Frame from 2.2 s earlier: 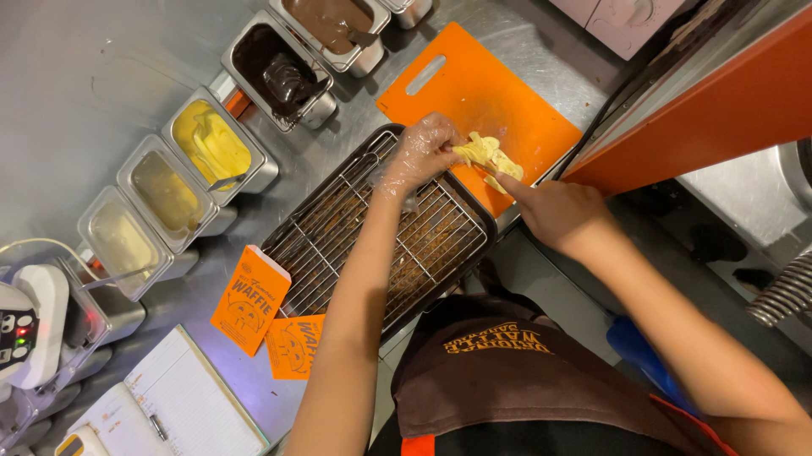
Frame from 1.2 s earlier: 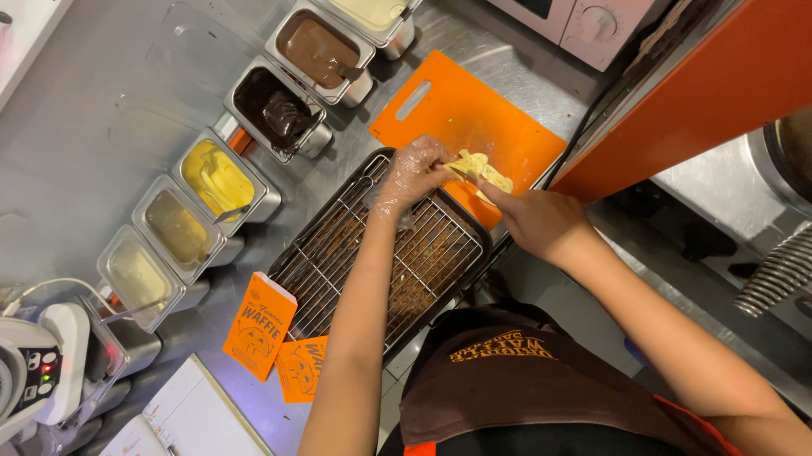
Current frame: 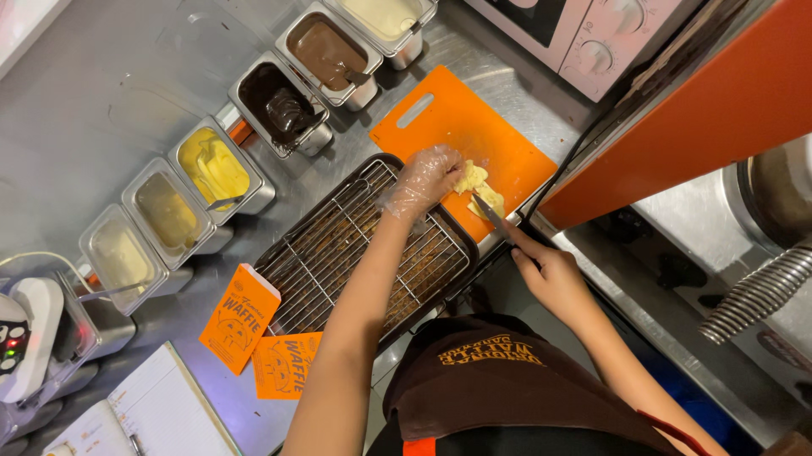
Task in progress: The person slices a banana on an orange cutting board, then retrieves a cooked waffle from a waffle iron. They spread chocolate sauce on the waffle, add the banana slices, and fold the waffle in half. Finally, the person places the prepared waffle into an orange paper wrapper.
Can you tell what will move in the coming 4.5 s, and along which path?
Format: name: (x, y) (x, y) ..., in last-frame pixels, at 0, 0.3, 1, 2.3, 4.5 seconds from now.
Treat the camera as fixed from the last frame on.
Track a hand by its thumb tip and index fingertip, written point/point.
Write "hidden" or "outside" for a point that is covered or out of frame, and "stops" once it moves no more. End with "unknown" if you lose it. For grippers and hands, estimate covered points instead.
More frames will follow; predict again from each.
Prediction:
peeled banana: (477, 187) (490, 204) (473, 169) stops
black-handled knife: (500, 225) (506, 230) (494, 240) (438, 177) (438, 177)
left hand: (460, 174)/(459, 168) (486, 198)/(491, 189) (449, 158)/(454, 127) outside (498, 296)/(524, 294)
right hand: (515, 252)/(506, 218) (516, 252)/(499, 218) (506, 276)/(484, 245) (315, 260)/(293, 250) outside

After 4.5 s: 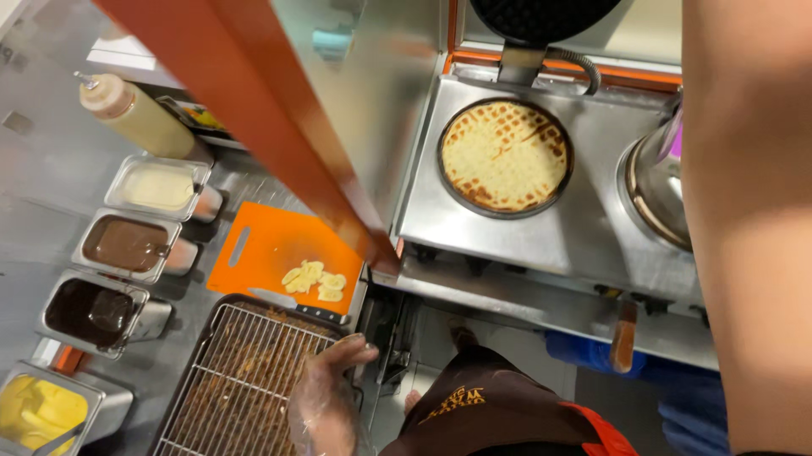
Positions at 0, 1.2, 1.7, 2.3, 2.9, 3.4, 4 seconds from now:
round waffle: (504, 157) (551, 104) (538, 104) (539, 88) (545, 73) (561, 84) (404, 312)
metal slotted tongs: hidden (675, 21) (652, 38) (632, 31) (592, 52) (602, 78) (430, 305)
left hand: (318, 356)/(354, 342) (566, 74)/(565, 90) (590, 105)/(569, 107) (552, 93)/(539, 92) (529, 60)/(514, 40) (543, 56)/(539, 33) (329, 328)/(384, 285)
right hand: (583, 40)/(561, 18) (667, 48)/(646, 51) (693, 25)/(668, 22) (653, 40)/(642, 25) (610, 60)/(613, 44) (606, 83)/(623, 69) (463, 314)/(428, 299)

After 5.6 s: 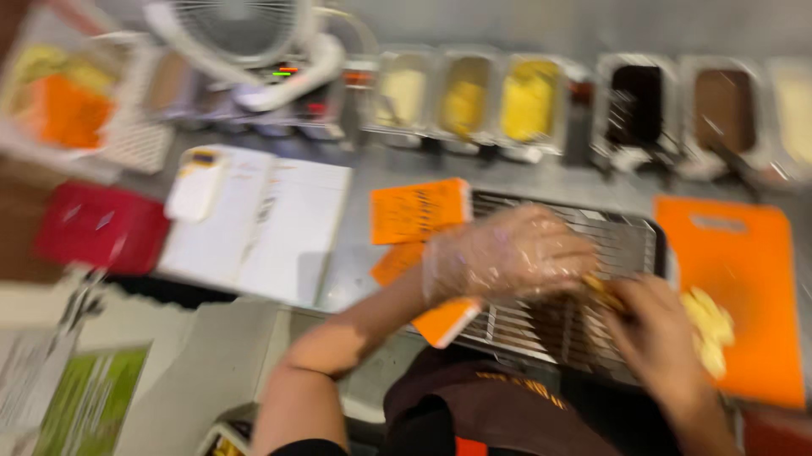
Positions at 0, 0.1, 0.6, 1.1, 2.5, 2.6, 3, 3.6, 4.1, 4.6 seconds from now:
round waffle: (599, 291) (629, 264) (522, 289) (705, 235) (581, 320) (595, 304) (600, 266) (561, 280) (561, 276) (599, 315)
metal slotted tongs: hidden hidden (556, 287) (698, 266) hidden hidden (633, 294) (613, 297) (630, 326) hidden
orange paper waffle wrapper: (425, 294) (425, 294) (429, 282) (426, 281) (426, 257) stops
left hand: (573, 284)/(591, 260) (537, 284)/(539, 255) (397, 342)/(414, 290) (415, 309)/(433, 276) (557, 324)/(576, 306) (544, 305)/(559, 280) (477, 257)/(480, 239) (531, 268)/(518, 219) (548, 282)/(556, 264) (571, 330)/(582, 311)
right hand: (606, 313)/(615, 289) (646, 294)/(658, 273) (574, 309)/(579, 296) (660, 311)/(680, 325) (600, 333)/(610, 318) (652, 323)/(664, 304) (638, 319)/(646, 318) (623, 317)/(635, 316) (642, 350)/(639, 316) (620, 322)/(631, 300)

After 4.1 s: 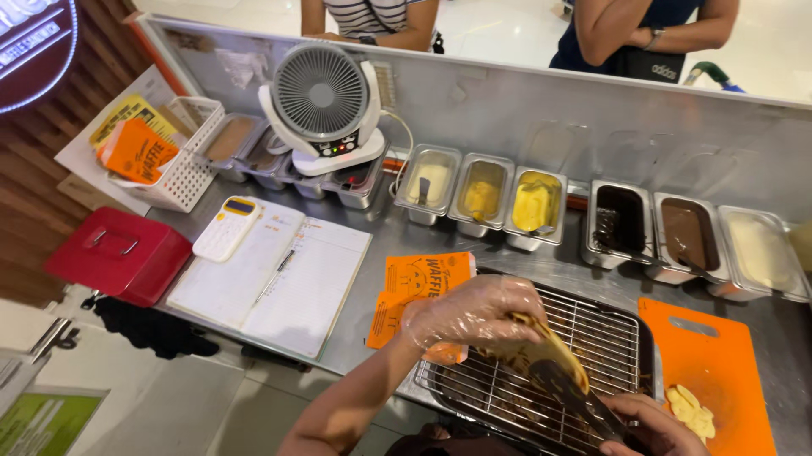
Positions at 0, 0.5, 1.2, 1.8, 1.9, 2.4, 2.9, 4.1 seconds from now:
round waffle: (539, 350) (569, 395) (569, 382) (572, 358) (722, 347) (753, 347) (791, 349) (623, 368)
metal slotted tongs: (594, 413) hidden hidden (615, 393) (740, 399) (763, 416) (782, 419) (649, 416)
left hand: (537, 343)/(543, 330) (552, 392)/(561, 377) (543, 393)/(558, 340) (446, 270)/(460, 260) (439, 270)/(449, 260) (459, 268)/(465, 261) (472, 264)/(482, 260) (524, 123)/(531, 110)
right hand: (604, 438)/(602, 405) (583, 413)/(593, 392) (590, 404)/(606, 399) (640, 416)/(648, 418) (727, 432)/(734, 436) (749, 428)/(754, 428) (763, 422)/(771, 422) (655, 439)/(670, 440)

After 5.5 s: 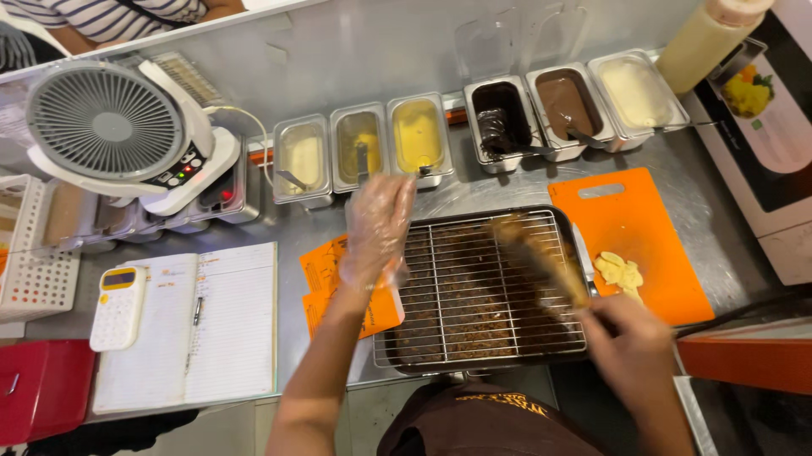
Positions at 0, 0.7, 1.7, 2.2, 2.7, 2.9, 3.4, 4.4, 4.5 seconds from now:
round waffle: (538, 261) (496, 265) (427, 300) (403, 328) (384, 310) (408, 293) (439, 261) (474, 186) (473, 205)
metal slotted tongs: (577, 301) (537, 298) (595, 239) (590, 225) (585, 212) stops
chocolate-coated spatula: (527, 151) (527, 151) (527, 151) (504, 144) (481, 138) (472, 135) (502, 138) (529, 135) (525, 180)
left hand: (412, 185)/(411, 186) (435, 250)/(468, 246) (364, 293)/(420, 271) (335, 319)/(377, 287) (358, 365)/(359, 311) (367, 328)/(389, 300) (386, 251)/(419, 245) (421, 167)/(463, 159) (423, 183)/(460, 177)
right hand: (584, 315)/(593, 308) (544, 316)/(544, 307) (602, 259)/(621, 252) unknown

